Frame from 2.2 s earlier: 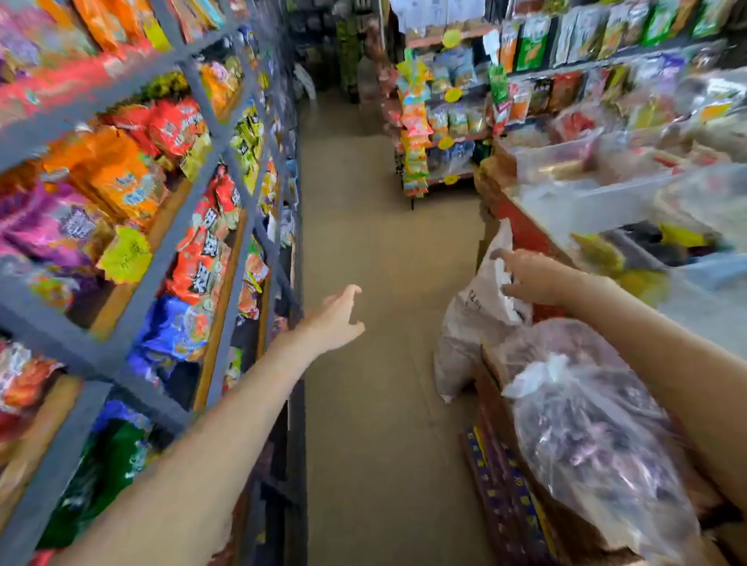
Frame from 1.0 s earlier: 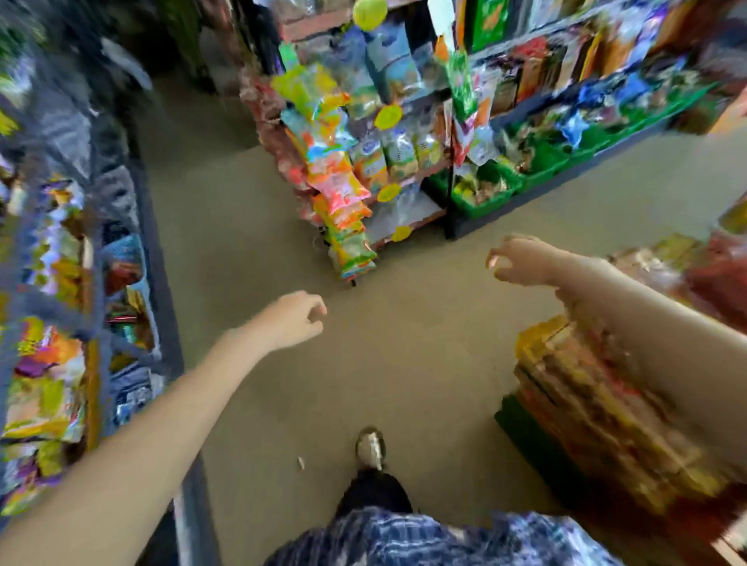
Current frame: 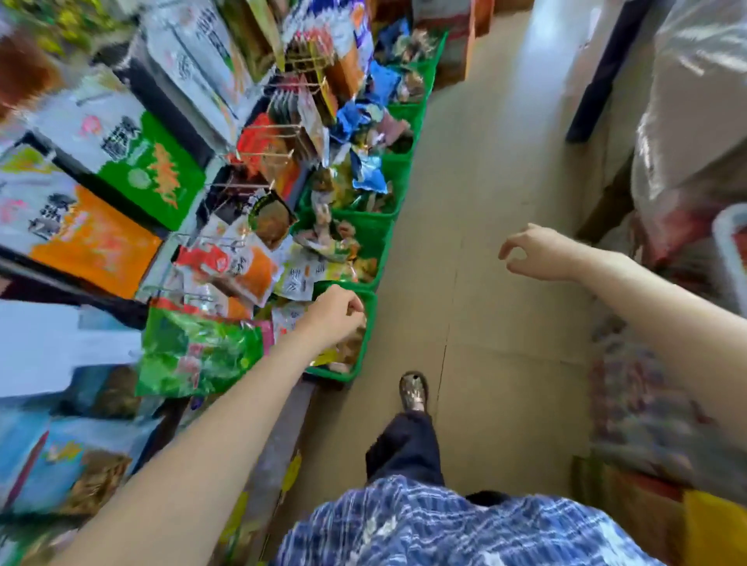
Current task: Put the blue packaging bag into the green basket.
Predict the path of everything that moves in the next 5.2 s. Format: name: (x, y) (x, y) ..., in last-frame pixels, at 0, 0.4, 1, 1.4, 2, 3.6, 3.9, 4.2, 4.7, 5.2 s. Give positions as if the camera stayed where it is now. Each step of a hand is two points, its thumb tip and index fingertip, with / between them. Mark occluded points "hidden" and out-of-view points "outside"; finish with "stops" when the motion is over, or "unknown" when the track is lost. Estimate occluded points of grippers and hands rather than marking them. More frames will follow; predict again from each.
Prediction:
blue cartoon snack bag: (394, 35) (394, 35) (394, 35) (394, 35) (394, 35) hidden (392, 98) (399, 75) stops
blue cartoon snack bag: (379, 84) (379, 84) (379, 84) (379, 84) (379, 84) (383, 76) (385, 74) (407, 65) stops
left hand: (357, 312)/(359, 313) (389, 143)/(390, 149) (424, 2)/(426, 6) outside (421, 41)/(420, 43) unknown
right hand: (505, 262)/(498, 254) (534, 94)/(531, 100) outside outside (430, 29)/(427, 15) (383, 69)/(380, 70) (386, 73)/(389, 69) (402, 58)/(401, 56) (399, 63)/(394, 63) (406, 50)/(402, 49)

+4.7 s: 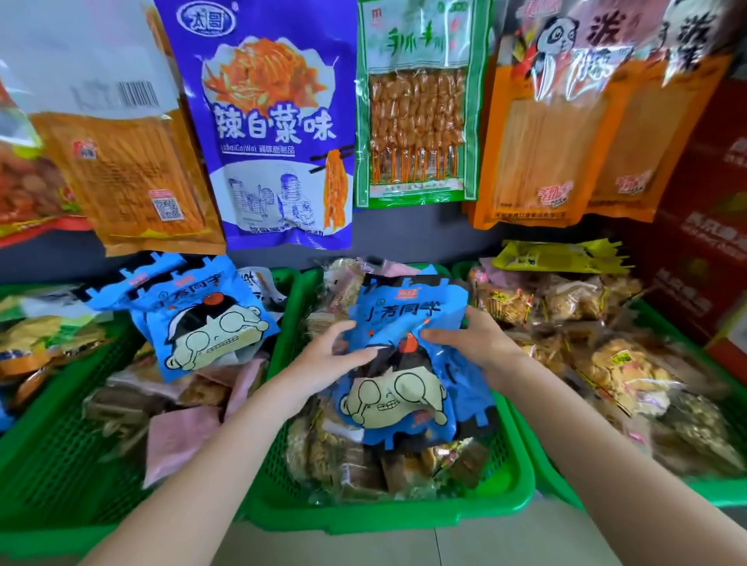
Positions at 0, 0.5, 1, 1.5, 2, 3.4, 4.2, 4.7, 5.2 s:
blue cartoon snack bag: (399, 359) (368, 358) (389, 352) (399, 382) (403, 399) (415, 399) (360, 380) (356, 394) (352, 406)
blue cartoon snack bag: (469, 391) (481, 378) (554, 290) (462, 359) (482, 422) outside stops
yellow cartoon snack bag: (558, 258) (558, 258) (558, 258) (558, 258) (558, 258) (469, 263) (423, 349) (422, 354) (420, 359)
left hand: (377, 346)/(362, 322) (324, 336)/(323, 332) (343, 323)/(346, 320) (407, 311)/(408, 312) (465, 355)/(423, 344) (392, 329)/(393, 333) (362, 281)/(368, 297) unknown
right hand: (416, 338)/(424, 322) (510, 343)/(490, 325) (575, 245)/(540, 245) (422, 312)/(400, 310) (466, 320)/(482, 278) (484, 226)/(471, 242) (397, 300)/(384, 294) (487, 416)/(482, 419) outside/(474, 513)

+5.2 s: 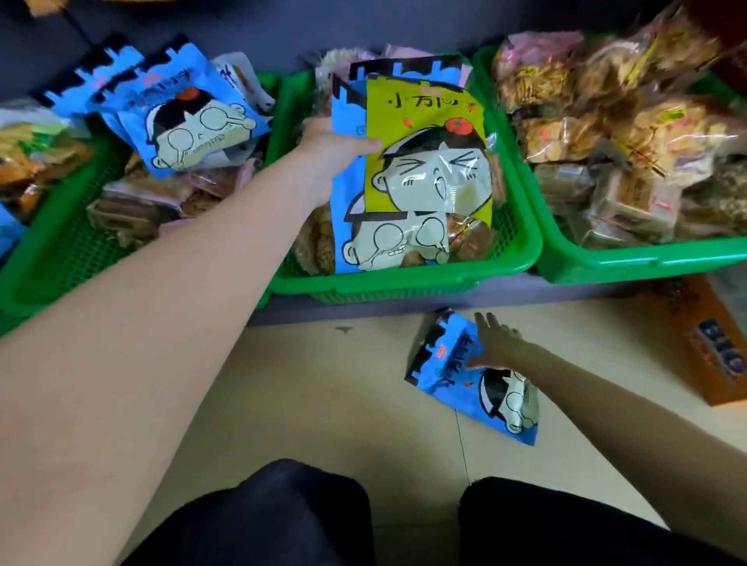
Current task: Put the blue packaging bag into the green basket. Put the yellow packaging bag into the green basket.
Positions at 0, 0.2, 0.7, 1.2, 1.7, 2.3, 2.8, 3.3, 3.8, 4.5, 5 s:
blue cartoon snack bag: (354, 198) (351, 196) (320, 193) (217, 101) outside outside hidden hidden hidden outside outside
blue cartoon snack bag: (476, 377) (482, 381) (421, 399) (351, 135) (16, 86) outside outside outside outside outside outside
yellow cartoon snack bag: (428, 152) (427, 150) (393, 140) (262, 194) outside outside outside outside outside outside outside
left hand: (393, 139)/(362, 132) (385, 142)/(366, 129) (347, 146)/(337, 134) (283, 150)/(285, 120) outside outside outside outside outside outside outside
right hand: (463, 364)/(476, 310) (454, 388)/(453, 317) (405, 386)/(408, 375) (389, 35)/(384, 32) outside outside outside outside outside outside outside

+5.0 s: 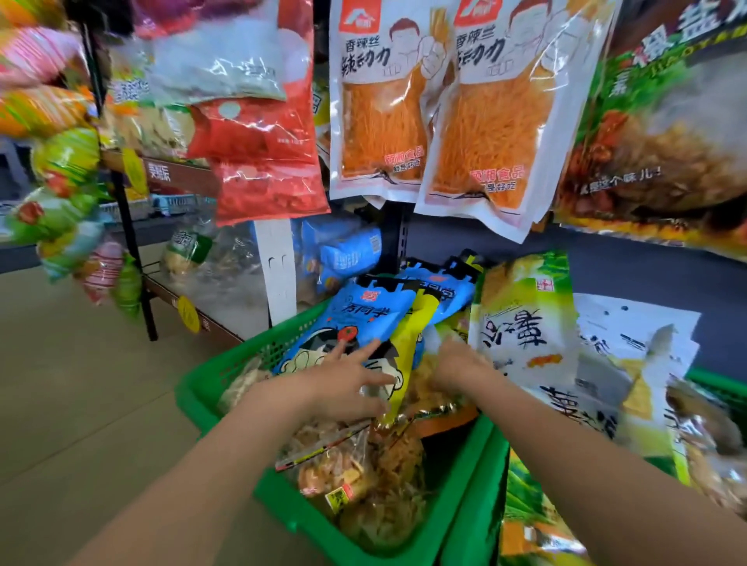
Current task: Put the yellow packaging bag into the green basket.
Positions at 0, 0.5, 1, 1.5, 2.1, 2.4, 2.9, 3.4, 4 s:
blue cartoon snack bag: (438, 289) (438, 289) (438, 289) (438, 289) (414, 271) (421, 273) (444, 286) stops
blue cartoon snack bag: (344, 333) (342, 335) (347, 335) (346, 336) (320, 338) (349, 326) (335, 340) stops
yellow cartoon snack bag: (406, 344) (408, 351) (417, 342) (423, 323) (385, 364) (388, 373) stops
white chip bag with orange edge: (441, 403) (511, 319) (675, 422) (614, 475) (614, 475) (614, 475) outside (611, 564) outside
white and green chip bag: (525, 321) (525, 321) (525, 321) (534, 332) (481, 304) (541, 318) outside outside outside
left hand: (391, 401)/(400, 373) (393, 386)/(387, 362) (428, 387)/(425, 356) (419, 386)/(434, 362) (407, 353)/(390, 336) (409, 353)/(414, 339) (676, 562)/(612, 389) (566, 490)/(543, 396) outside
right hand: (442, 374)/(446, 343) (556, 301)/(562, 290) (710, 419)/(691, 386) (443, 365)/(447, 331) (528, 282)/(502, 277) (613, 261)/(572, 271) outside outside outside

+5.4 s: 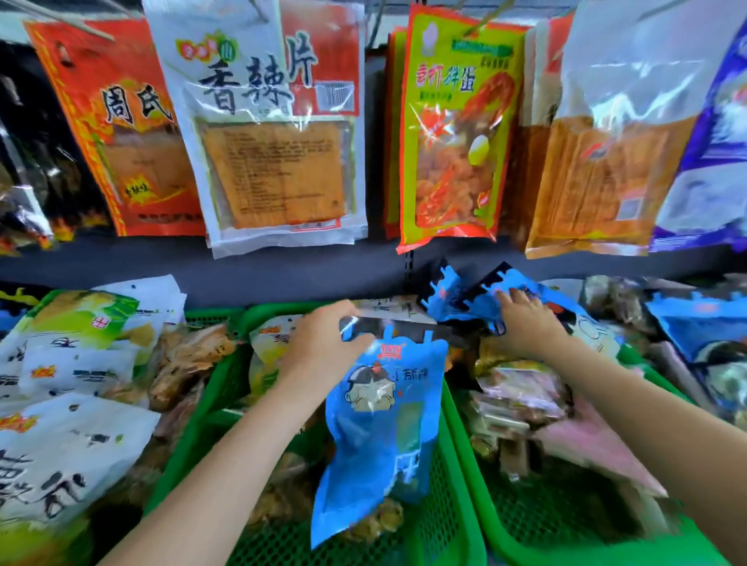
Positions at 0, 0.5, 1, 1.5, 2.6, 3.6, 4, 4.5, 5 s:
blue cartoon snack bag: (706, 338) (706, 338) (706, 338) (706, 338) (706, 338) (706, 338) outside outside (477, 324)
pair of blue cartoon snack bags: (531, 306) (417, 306) (340, 414) (125, 422) outside hidden hidden hidden outside
blue snack bag with clear window: (379, 420) (359, 405) (263, 369) (95, 244) outside hidden hidden hidden outside
left hand: (371, 328)/(359, 331) (288, 325)/(299, 313) (261, 356)/(268, 341) (68, 293)/(65, 277) outside (405, 362)/(419, 339) (533, 351)/(546, 333) (569, 354)/(580, 345) (425, 315)/(434, 316)
right hand: (484, 335)/(503, 293) (449, 304)/(455, 296) (269, 400)/(252, 367) (152, 412)/(186, 322) outside (553, 378)/(551, 342) (679, 346)/(694, 350) (678, 353)/(690, 318) (475, 315)/(458, 291)

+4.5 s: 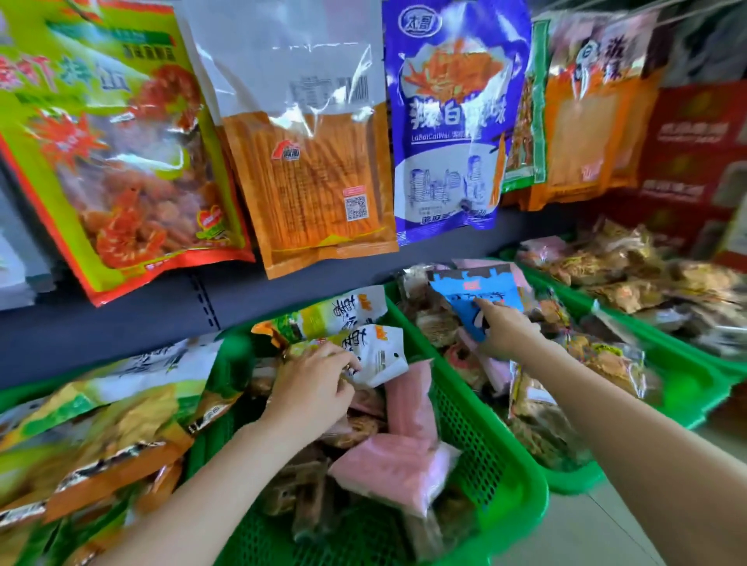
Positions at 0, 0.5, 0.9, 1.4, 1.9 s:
blue cartoon snack bag: (481, 301) outside outside outside hidden
left hand: (346, 372)/(363, 357) (107, 388)/(112, 389) outside outside (115, 429)/(134, 385)
right hand: (466, 336)/(476, 296) (140, 383)/(130, 352) outside outside (319, 381)/(317, 374)

